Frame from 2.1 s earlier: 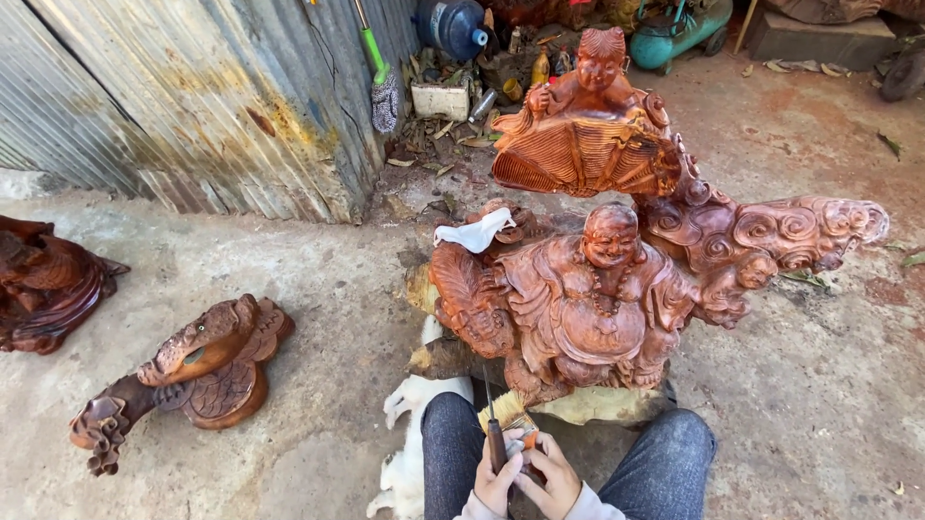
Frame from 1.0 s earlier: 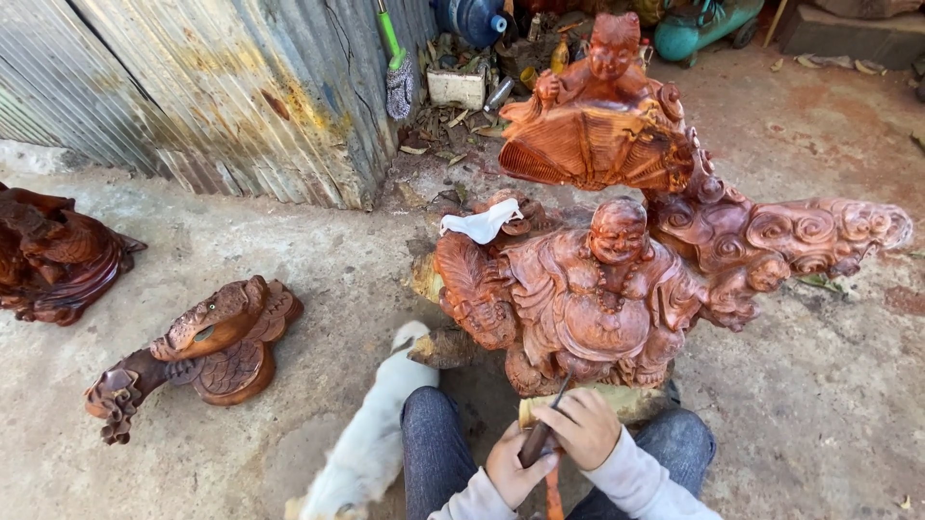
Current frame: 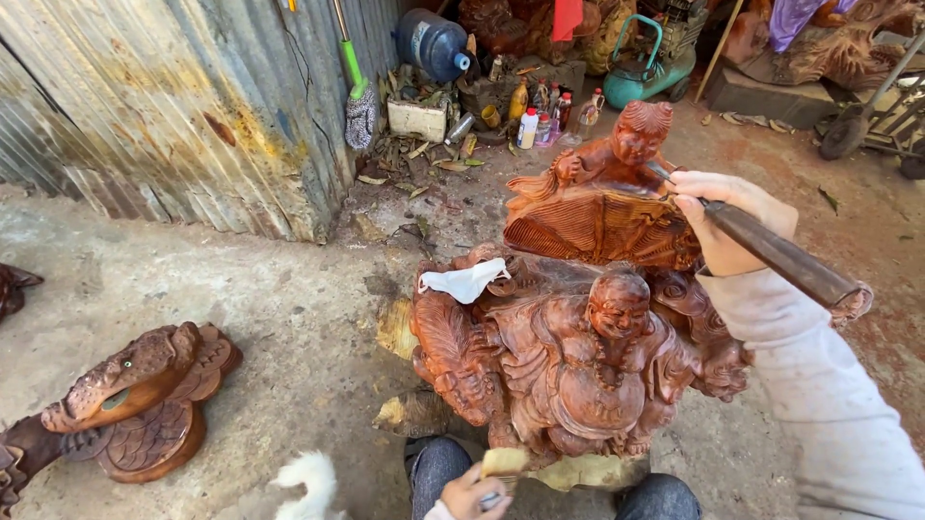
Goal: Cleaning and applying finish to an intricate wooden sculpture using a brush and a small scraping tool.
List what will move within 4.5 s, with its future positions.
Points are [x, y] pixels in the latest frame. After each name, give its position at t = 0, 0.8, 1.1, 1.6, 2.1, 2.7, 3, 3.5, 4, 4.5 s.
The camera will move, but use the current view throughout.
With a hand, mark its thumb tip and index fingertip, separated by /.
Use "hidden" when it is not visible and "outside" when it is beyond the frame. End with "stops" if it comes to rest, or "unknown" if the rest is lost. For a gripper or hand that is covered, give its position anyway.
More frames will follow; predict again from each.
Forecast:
paintbrush with orange handle: [497, 484] [457, 487] stops
chisel with dark wooden handle: [759, 243] [753, 209] [748, 206] [730, 262] [788, 259] [772, 249] [753, 248] [697, 267] [701, 256] [695, 256]
left hand: [510, 503]/[506, 498] [473, 488]/[461, 487] stops
right hand: [682, 186]/[677, 191] [662, 170]/[662, 179] [661, 165]/[662, 170] [691, 184]/[693, 172] [738, 173]/[734, 178] [686, 199]/[696, 184] [675, 191]/[680, 183] [645, 195]/[642, 194] [646, 184]/[645, 190] [646, 184]/[640, 195]

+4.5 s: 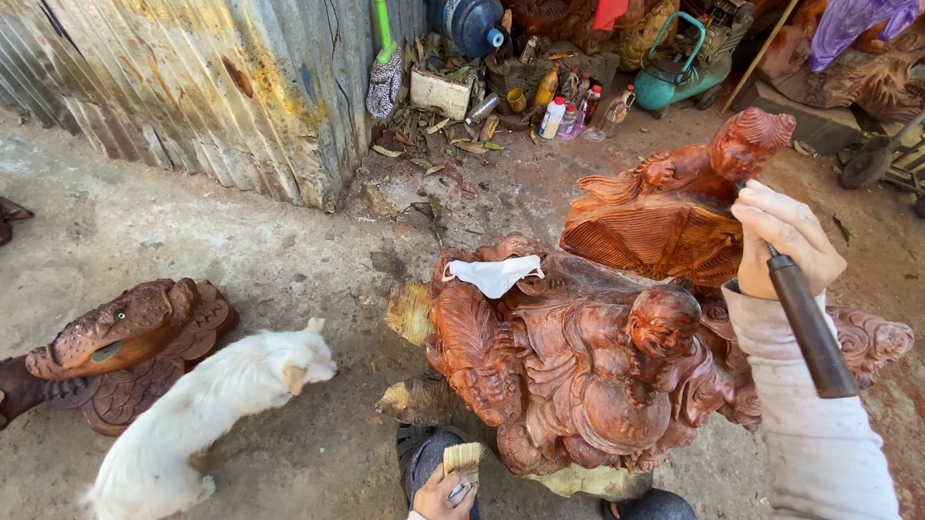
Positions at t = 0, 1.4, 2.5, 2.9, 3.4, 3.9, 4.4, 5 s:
paintbrush with orange handle: [462, 482] [459, 480] [458, 482] [467, 485] outside outside [554, 508] [564, 469]
chisel with dark wooden handle: [791, 289] [787, 288] [793, 294] [614, 422] outside outside [566, 499] [526, 473]
left hand: [478, 486]/[466, 480] [475, 483]/[466, 480] [474, 483]/[464, 481] [483, 493]/[468, 489] outside outside [618, 518]/[615, 506] [560, 492]/[568, 480]
right hand: [744, 202]/[733, 213] [743, 203]/[735, 214] [741, 207]/[736, 219] [586, 460]/[584, 466] outside outside outside/[563, 503] [555, 514]/[559, 493]

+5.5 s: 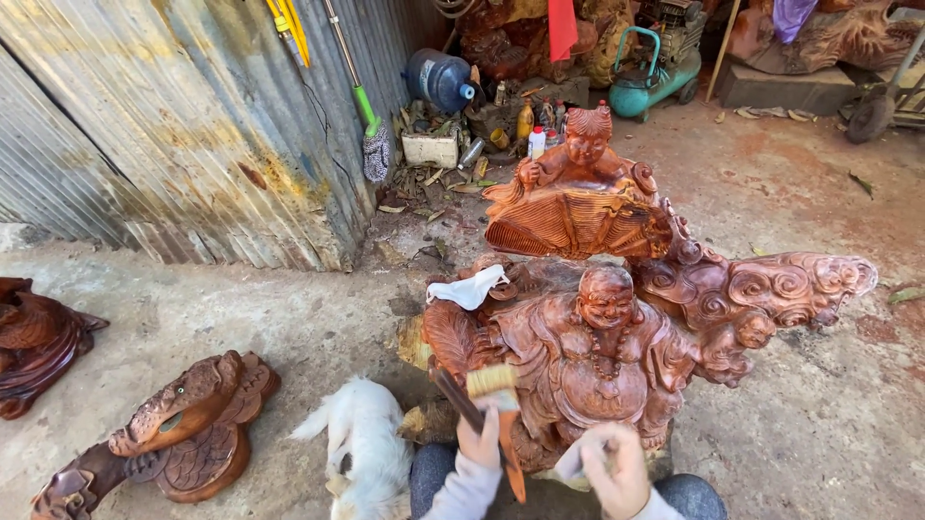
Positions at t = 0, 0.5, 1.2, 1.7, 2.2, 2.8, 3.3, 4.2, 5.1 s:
paintbrush with orange handle: [497, 403] [480, 339] [488, 343] stops
chisel with dark wooden handle: [462, 403] [451, 342] [460, 345] [455, 344] [461, 345] stops
small folded piece of sandpaper: [574, 458] [657, 377] [593, 186] [603, 188] [590, 184] [618, 159] [619, 159] [606, 169] [622, 159]
left hand: [493, 407]/[497, 407] [473, 346]/[478, 343] [483, 350]/[488, 348] stops
right hand: [582, 443]/[575, 452] [647, 382]/[647, 363] [594, 185]/[594, 179] [609, 185]/[601, 185] [605, 175]/[594, 177] [613, 162]/[630, 177] [619, 155]/[630, 179] [599, 171]/[617, 186] [617, 158]/[627, 181]

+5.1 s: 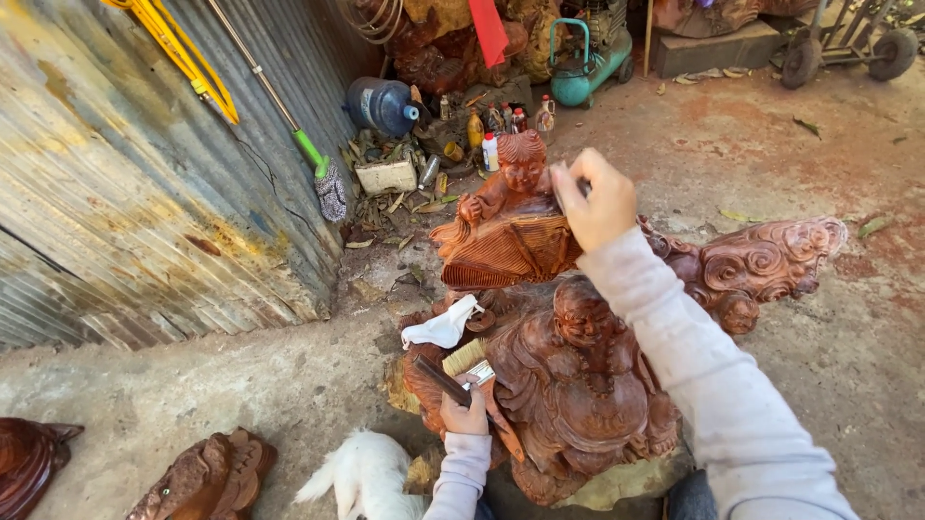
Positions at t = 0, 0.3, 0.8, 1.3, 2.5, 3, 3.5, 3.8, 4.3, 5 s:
small folded piece of sandpaper: [561, 170] [535, 172] [484, 175] hidden [559, 202] [558, 202] [493, 186] [522, 205] hidden hidden
right hand: [556, 169]/[571, 192] [516, 203]/[546, 207] [483, 185]/[483, 159] [500, 206]/[497, 204] [582, 202]/[564, 199] [579, 193]/[561, 200] [523, 194]/[492, 182] [547, 200]/[521, 200] [536, 224]/[530, 198] [515, 209]/[502, 196]

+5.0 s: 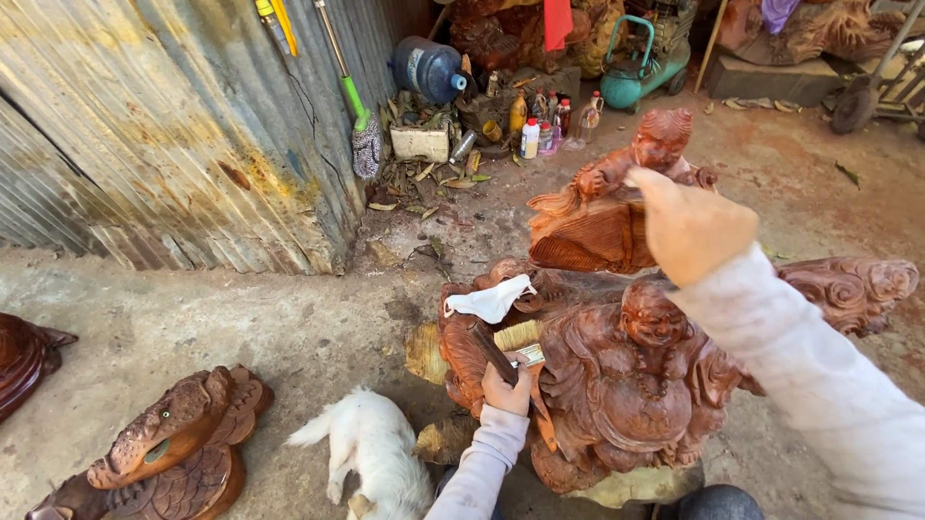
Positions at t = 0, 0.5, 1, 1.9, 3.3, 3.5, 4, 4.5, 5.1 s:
small folded piece of sandpaper: hidden hidden [667, 198] [580, 214] [635, 262] [640, 260] [654, 256] [669, 256] [752, 229]
right hand: [647, 185]/[631, 169] [696, 199]/[678, 186] [685, 213]/[669, 197] [598, 224]/[572, 204] [643, 265]/[658, 287] [654, 221]/[668, 256] [654, 260]/[669, 281] [674, 249]/[690, 277] [756, 225]/[747, 245]

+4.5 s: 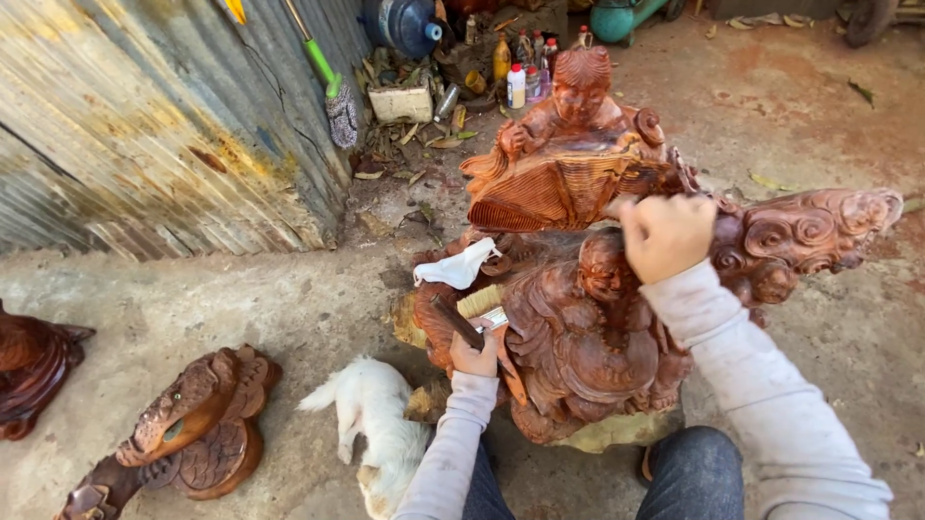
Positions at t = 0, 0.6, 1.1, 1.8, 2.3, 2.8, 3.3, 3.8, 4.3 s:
chisel with dark wooden handle: [464, 328] [460, 326] [458, 325] [462, 328] [474, 309] [459, 320] stops
small folded piece of sandpaper: [619, 207] [705, 171] [660, 208] [608, 251] [618, 253] [628, 254] [638, 256] [666, 262] [682, 247]
right hand: [623, 199]/[640, 228] [707, 167]/[700, 189] [654, 246]/[664, 251] [615, 245]/[616, 236] unknown

